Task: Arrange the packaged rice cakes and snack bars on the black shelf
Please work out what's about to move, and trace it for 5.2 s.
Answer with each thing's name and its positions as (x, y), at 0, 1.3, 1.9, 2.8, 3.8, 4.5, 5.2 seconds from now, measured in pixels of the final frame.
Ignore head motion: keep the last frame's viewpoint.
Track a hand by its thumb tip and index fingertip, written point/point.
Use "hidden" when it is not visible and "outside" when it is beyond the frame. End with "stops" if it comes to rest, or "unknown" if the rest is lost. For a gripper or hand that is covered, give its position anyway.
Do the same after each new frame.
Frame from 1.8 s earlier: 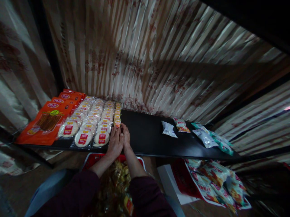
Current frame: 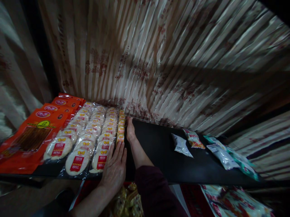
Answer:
small yellow snack bar with red label: hidden (116, 142) (115, 187) outside outside outside outside
left hand: (123, 160)/(126, 150) (128, 173)/(129, 160) outside outside outside outside outside

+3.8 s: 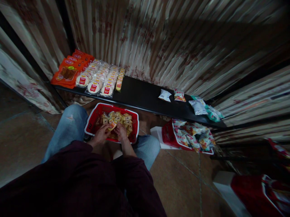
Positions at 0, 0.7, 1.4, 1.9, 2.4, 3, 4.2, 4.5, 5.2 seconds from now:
small yellow snack bar with red label: (112, 126) (111, 125) (107, 125) (106, 125) (107, 125) (111, 119) (118, 102) (120, 94) (121, 89)
left hand: (109, 133)/(112, 129) (111, 130)/(110, 125) (104, 124)/(105, 124) (103, 126)/(105, 126) (104, 124)/(105, 126) (109, 127)/(110, 127) (113, 111)/(116, 105) (117, 101)/(121, 97) (118, 98)/(122, 91)
right hand: (118, 122)/(118, 124) (114, 125)/(116, 121) (114, 124)/(115, 122) (114, 123)/(114, 120) (113, 124)/(113, 121) (113, 123)/(112, 121) (117, 107)/(117, 102) (120, 98)/(120, 94) (121, 93)/(120, 90)

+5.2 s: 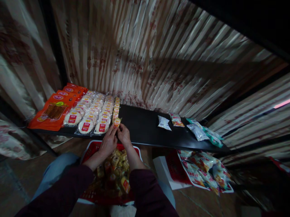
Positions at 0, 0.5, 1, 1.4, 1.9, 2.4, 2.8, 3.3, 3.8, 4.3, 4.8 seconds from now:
small yellow snack bar with red label: hidden hidden hidden hidden hidden hidden hidden (103, 173) (99, 175) (101, 180) (102, 171)
left hand: (114, 137)/(119, 127) (114, 140)/(118, 128) (114, 141)/(118, 128) (112, 142)/(117, 127) (112, 142)/(118, 128) (115, 161)/(122, 154) (102, 176)/(103, 168) (105, 180)/(106, 168) (100, 176)/(102, 166) (102, 177)/(104, 170) (96, 171)/(97, 168)
right hand: (117, 129)/(116, 125) (117, 126)/(116, 123) (121, 122)/(120, 120) (119, 122)/(118, 120) (121, 124)/(120, 121) (122, 153)/(118, 148) (112, 175)/(109, 170) (110, 176)/(107, 169) (110, 177)/(108, 168) (109, 174)/(109, 165) (110, 174)/(109, 170)

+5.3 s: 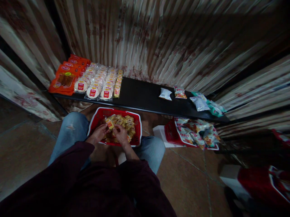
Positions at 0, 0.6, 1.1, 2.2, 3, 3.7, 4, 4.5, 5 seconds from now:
small yellow snack bar with red label: (110, 124) (110, 123) (111, 124) (108, 126) (112, 123) (114, 120) (117, 117) (117, 103) (119, 96)
left hand: (108, 126)/(107, 125) (109, 124)/(108, 124) (110, 126)/(109, 125) (109, 126)/(110, 125) (110, 125)/(109, 124) (112, 124)/(111, 122) (113, 123)/(114, 117) (112, 112)/(115, 104) (113, 107)/(118, 99)
right hand: (114, 129)/(113, 126) (114, 128)/(113, 126) (113, 128)/(111, 127) (113, 129)/(111, 127) (111, 129)/(112, 125) (114, 125)/(114, 121) (117, 121)/(116, 117) (118, 108)/(119, 102) (120, 101)/(120, 95)

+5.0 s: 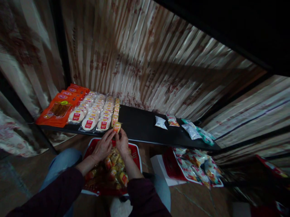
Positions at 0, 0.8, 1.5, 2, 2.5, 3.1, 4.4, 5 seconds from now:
right hand: (117, 133)/(118, 127) (116, 131)/(116, 126) (118, 126)/(120, 121) (112, 119)/(118, 113) (114, 118)/(120, 114) (112, 116)/(114, 113) (122, 112)/(121, 111) (126, 123)/(124, 121)

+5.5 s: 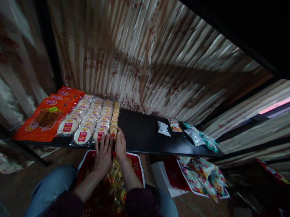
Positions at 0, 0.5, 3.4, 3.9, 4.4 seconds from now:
left hand: (111, 150)/(112, 138) (112, 149)/(114, 137) (102, 196)/(101, 190) unknown
right hand: (120, 133)/(117, 128) (118, 132)/(115, 129) (119, 192)/(115, 189) (123, 188)/(121, 181) (115, 189)/(112, 180)

